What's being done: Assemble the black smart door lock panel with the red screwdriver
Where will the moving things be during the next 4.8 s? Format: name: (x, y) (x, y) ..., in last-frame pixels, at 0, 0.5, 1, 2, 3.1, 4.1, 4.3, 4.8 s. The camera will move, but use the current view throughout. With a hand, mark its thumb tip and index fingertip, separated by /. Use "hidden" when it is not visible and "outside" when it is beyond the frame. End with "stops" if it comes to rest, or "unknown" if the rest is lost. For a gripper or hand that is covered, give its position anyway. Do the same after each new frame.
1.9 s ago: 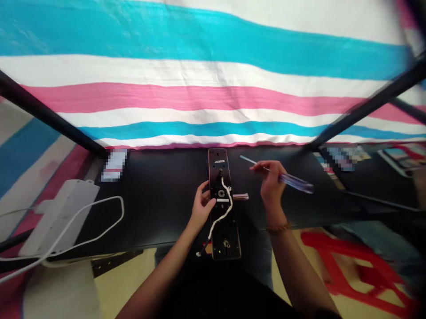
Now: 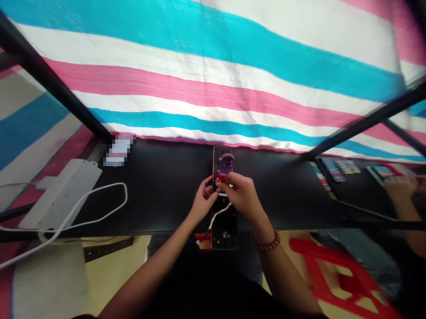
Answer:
red and purple screwdriver: (223, 175) (234, 173) (234, 169) (236, 170) (244, 174) (248, 174) (238, 167) (231, 165)

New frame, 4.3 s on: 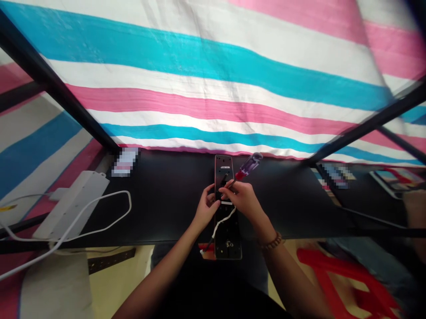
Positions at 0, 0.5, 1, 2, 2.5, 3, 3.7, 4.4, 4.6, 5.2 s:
red and purple screwdriver: (240, 175) (233, 174) (242, 184) (273, 196) (269, 193) stops
left hand: (221, 201)/(214, 186) (221, 201)/(214, 187) (221, 198)/(213, 191) (221, 199)/(213, 190) (219, 195)/(211, 189) (215, 200)/(214, 197) (209, 187)/(208, 185) (214, 157)/(218, 158) (214, 156)/(219, 160) (216, 157)/(219, 163)
right hand: (220, 190)/(224, 194) (221, 192)/(221, 192) (223, 192)/(227, 199) (266, 180)/(265, 174) (273, 181)/(270, 175) (256, 196)/(251, 190) (230, 160)/(225, 168) (232, 155)/(223, 161) (233, 154)/(225, 161) (234, 154)/(226, 160)

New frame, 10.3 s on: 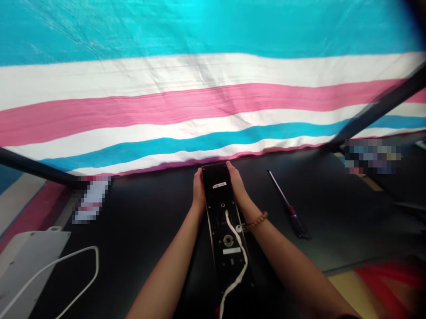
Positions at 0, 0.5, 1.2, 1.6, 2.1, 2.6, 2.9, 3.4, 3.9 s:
black smart door lock panel: (230, 250) (231, 250) (230, 242) (230, 244) (230, 241) (227, 231) stops
right hand: (227, 161)/(220, 173) (226, 161)/(219, 173) (228, 163)/(229, 175) (221, 167)/(219, 171) (213, 180)/(216, 168) (213, 175)/(218, 164) (217, 170)/(219, 165) (225, 165)/(219, 168) (224, 166)/(219, 170)

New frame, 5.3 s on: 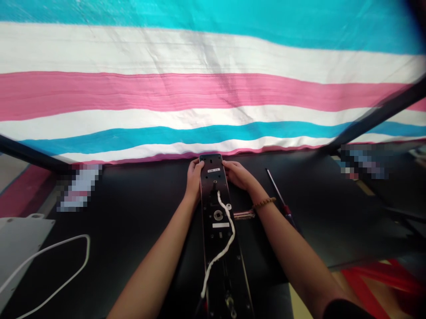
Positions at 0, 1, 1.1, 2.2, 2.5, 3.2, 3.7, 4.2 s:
left hand: (204, 161)/(203, 161) (204, 163)/(204, 161) (204, 163)/(204, 161) (209, 168)/(207, 160) (209, 168)/(206, 160) (206, 165)/(205, 160) stops

